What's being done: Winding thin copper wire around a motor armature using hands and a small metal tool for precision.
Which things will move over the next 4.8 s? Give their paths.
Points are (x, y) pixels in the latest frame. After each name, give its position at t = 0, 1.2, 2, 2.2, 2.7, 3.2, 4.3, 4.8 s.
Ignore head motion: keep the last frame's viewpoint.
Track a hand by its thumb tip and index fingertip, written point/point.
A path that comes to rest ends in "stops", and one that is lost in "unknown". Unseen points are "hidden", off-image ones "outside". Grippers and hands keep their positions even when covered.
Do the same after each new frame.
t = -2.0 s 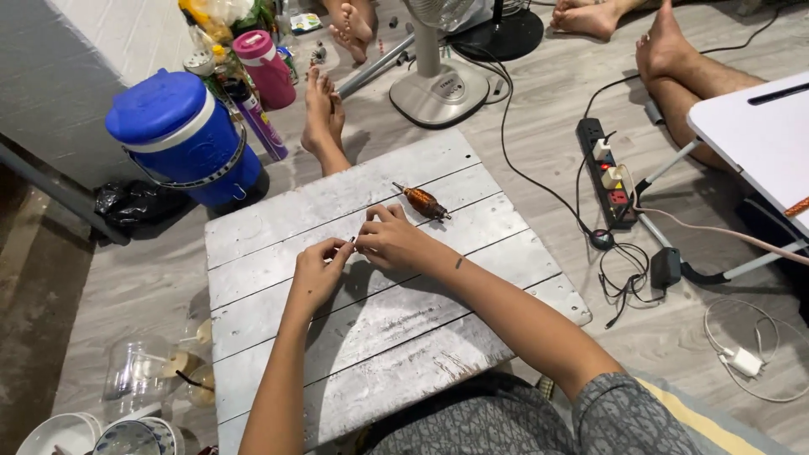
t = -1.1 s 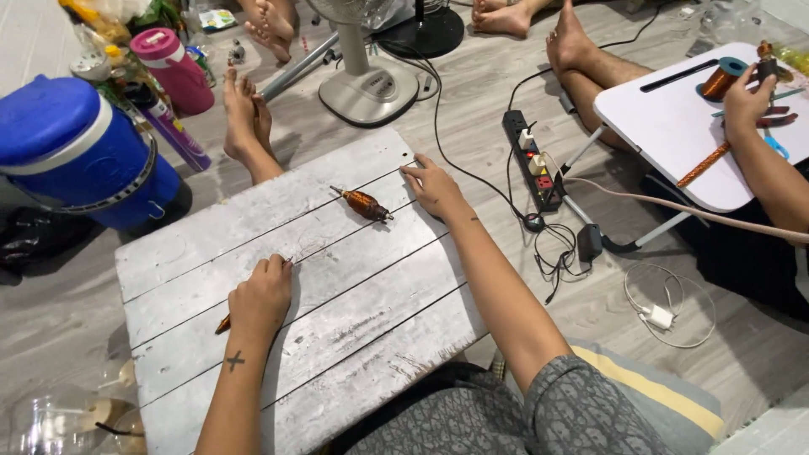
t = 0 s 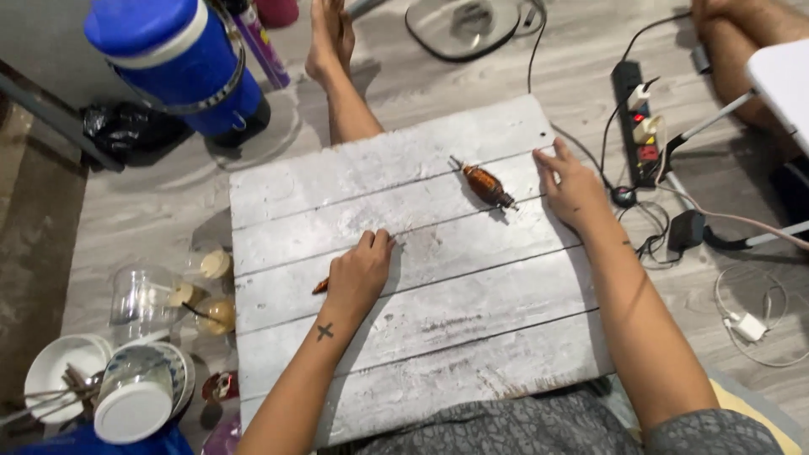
thin metal rod wound with copper wire: (324, 286) (342, 237) (340, 242) (344, 241) (366, 253) (364, 238) (363, 281) (376, 258)
loose strand of thin copper wire: (415, 235) (388, 214) (393, 218) (393, 220) (402, 220) (401, 207) (403, 237) (398, 239)
left hand: (392, 240)/(381, 245) (351, 219)/(361, 234) (354, 221)/(369, 232) (358, 225)/(368, 235) (385, 235)/(389, 240) (376, 221)/(389, 229) (375, 238)/(380, 253) (381, 242)/(389, 254)
right hand: (544, 170)/(533, 153) (410, 228)/(404, 204) (425, 217)/(422, 216) (425, 217)/(422, 216) (427, 218)/(425, 223) (401, 253)/(400, 247) (406, 247)/(407, 243) (414, 236)/(411, 233)

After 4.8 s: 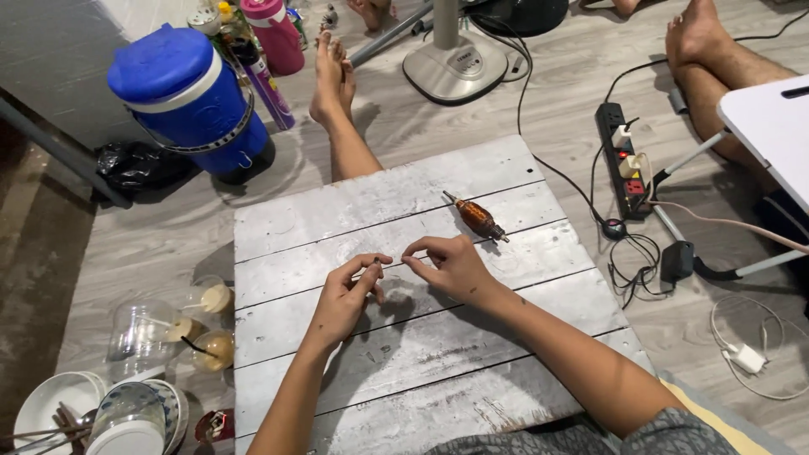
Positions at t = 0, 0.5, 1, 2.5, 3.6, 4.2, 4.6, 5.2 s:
thin metal rod wound with copper wire: (372, 281) (354, 253) (269, 243) (295, 245) (350, 262) (357, 263) (369, 303) (360, 282)
loose strand of thin copper wire: (393, 262) hidden hidden hidden (375, 274) (378, 276) (389, 284) (385, 274)
left hand: (377, 265)/(385, 277) (364, 220)/(375, 229) (263, 190)/(275, 202) (317, 232)/(324, 241) (353, 260)/(358, 266) (357, 267)/(361, 275) (382, 303)/(389, 312) (370, 284)/(377, 289)
right hand: (409, 259)/(407, 256) (403, 291)/(397, 288) (454, 272)/(450, 264) (445, 266)/(414, 213) (389, 289)/(387, 287) (389, 288)/(388, 285) (393, 266)/(390, 265) (396, 277)/(394, 274)

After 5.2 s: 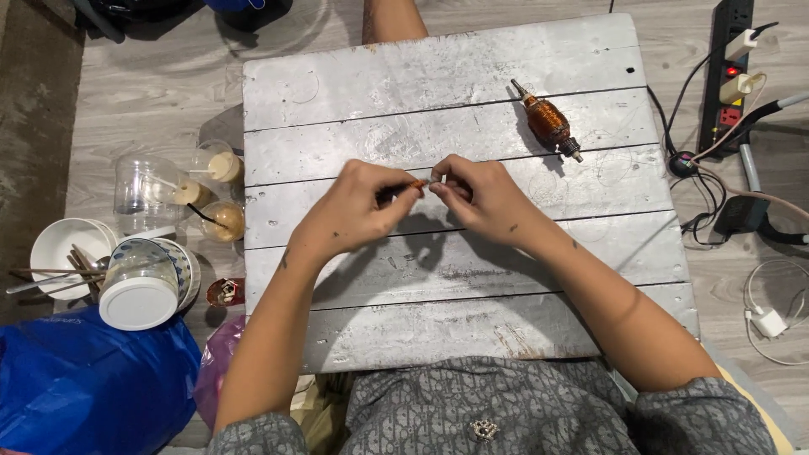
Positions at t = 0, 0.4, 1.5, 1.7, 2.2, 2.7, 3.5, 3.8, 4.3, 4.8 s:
thin metal rod wound with copper wire: (398, 191) (405, 189) (413, 200) (412, 211) (404, 199) (398, 179) (406, 191) (396, 173) (375, 151) (378, 188)
loose strand of thin copper wire: (427, 185) (424, 185) hidden hidden hidden (423, 191) hidden hidden (421, 142) (407, 145)
left hand: (411, 195)/(418, 201) (412, 193)/(410, 211) (425, 202)/(428, 219) (420, 217)/(417, 233) (419, 199)/(424, 215) (406, 182)/(410, 190) (414, 192)/(418, 196) (414, 171)/(418, 177) (395, 138)/(404, 144) (384, 128)/(395, 139)
right hand: (438, 189)/(436, 185) (434, 199)/(433, 193) (447, 186)/(440, 183) (439, 188)/(440, 191) (442, 194)/(447, 190) (434, 194)/(439, 193) (435, 199)/(441, 196) (433, 195)/(427, 172) (452, 159)/(453, 107) (441, 168)/(430, 139)

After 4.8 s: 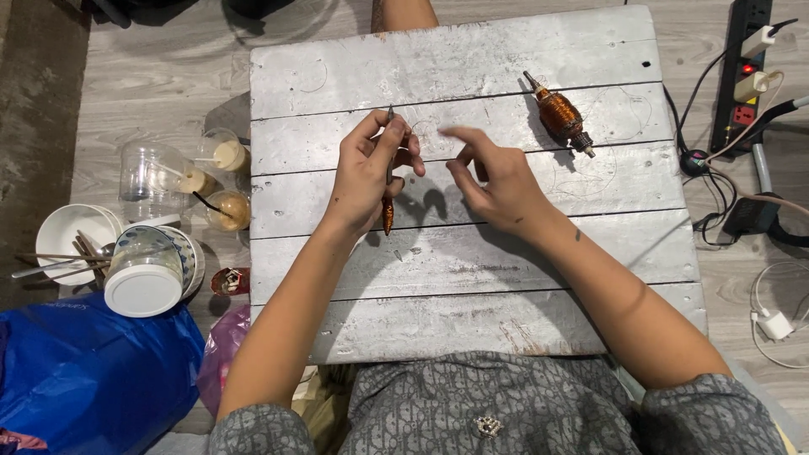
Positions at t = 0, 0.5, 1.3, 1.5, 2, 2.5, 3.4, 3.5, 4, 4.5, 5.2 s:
thin metal rod wound with copper wire: (388, 179) (395, 170) (383, 180) (379, 183) (373, 186) (376, 194) (386, 193) (391, 197) (390, 191) (402, 199) (403, 206)
loose strand of thin copper wire: (420, 136) (434, 141) hidden hidden hidden (417, 122) (425, 143) (426, 146) (430, 158) (429, 167) (439, 161)
left hand: (396, 119)/(407, 131) (417, 136)/(424, 149) (402, 130)/(408, 143) (397, 128)/(404, 142) (389, 125)/(396, 141) (393, 134)/(399, 148) (392, 126)/(398, 136) (395, 127)/(401, 137) (402, 127)/(409, 140) (420, 140)/(427, 152) (435, 158)/(434, 174)
right hand: (452, 162)/(442, 132) (462, 149)/(454, 116) (541, 117)/(548, 66) (534, 117)/(525, 73) (492, 170)/(502, 168) (504, 69)/(478, 53) (430, 177)/(418, 156) (421, 174)/(411, 139) (446, 161)/(448, 159) (437, 180)/(437, 158) (444, 161)/(445, 157)

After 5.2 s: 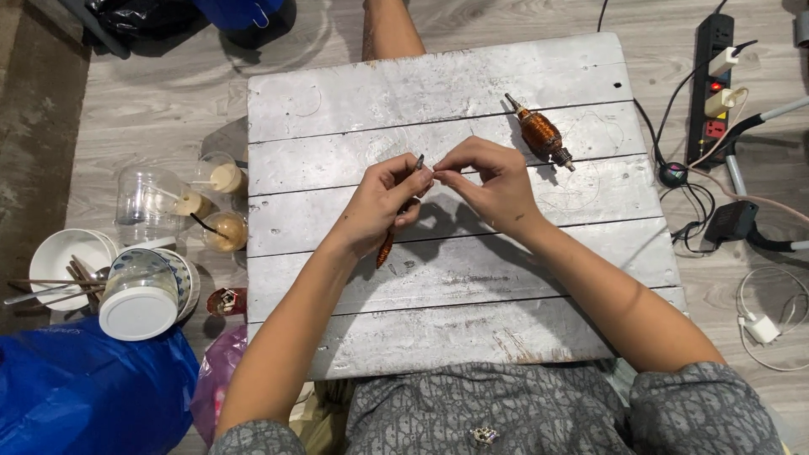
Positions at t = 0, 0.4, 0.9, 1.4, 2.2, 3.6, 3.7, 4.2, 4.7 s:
thin metal rod wound with copper wire: (399, 215) (402, 216) (402, 201) (399, 208) (405, 200) (408, 195) (408, 195) (414, 195) (417, 188)
loose strand of thin copper wire: (432, 172) (441, 180) (440, 178) (443, 175) (448, 170) (446, 182) (447, 189) (451, 180) (451, 182)
left hand: (428, 170)/(427, 185) (434, 174)/(436, 188) (429, 178)/(433, 187) (425, 166)/(430, 179) (431, 171)/(438, 181) (435, 180)/(435, 191) (434, 180)/(434, 191) (439, 185)/(440, 197) (441, 184)/(437, 191)
right hand: (437, 172)/(437, 168) (451, 176)/(449, 179) (454, 176)/(450, 179) (432, 191)/(428, 182) (465, 166)/(464, 170) (476, 194)/(460, 175) (471, 193)/(461, 175) (469, 172)/(463, 182) (473, 180)/(460, 177)

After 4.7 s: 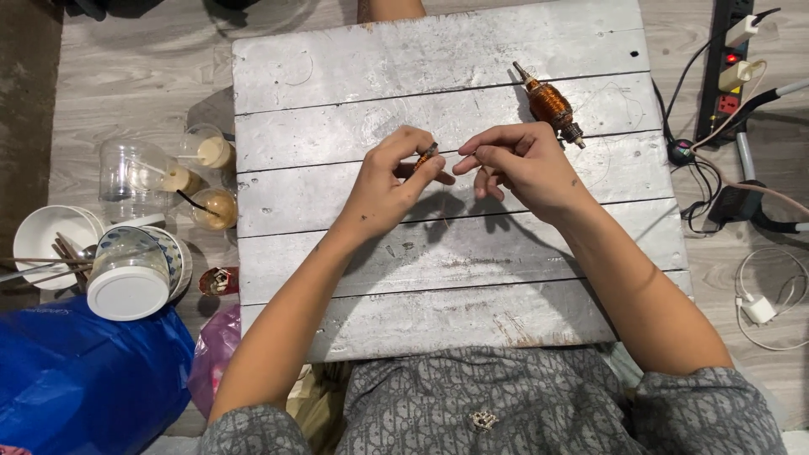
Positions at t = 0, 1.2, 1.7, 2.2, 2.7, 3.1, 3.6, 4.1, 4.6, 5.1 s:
thin metal rod wound with copper wire: (418, 163) (302, 140) (327, 147) (378, 142) (406, 162) (409, 171) (399, 158) (398, 155) (383, 153) (374, 161)
loose strand of thin copper wire: (455, 157) hidden hidden (586, 169) stops
left hand: (444, 159)/(440, 166) (306, 79)/(315, 95) (347, 101)/(349, 111) (406, 133)/(408, 143) (428, 156)/(431, 169) (429, 160)/(432, 175) (421, 145)/(419, 161) (419, 138)/(422, 156) (402, 127)/(409, 144) (393, 118)/(400, 132)
right hand: (479, 155)/(464, 151) (458, 172)/(455, 175) (500, 141)/(512, 155) (463, 179)/(446, 127) (447, 173)/(449, 173) (450, 169)/(449, 170) (439, 192)/(436, 190) (442, 206)/(453, 199) (432, 223)/(439, 181) (450, 176)/(442, 173)

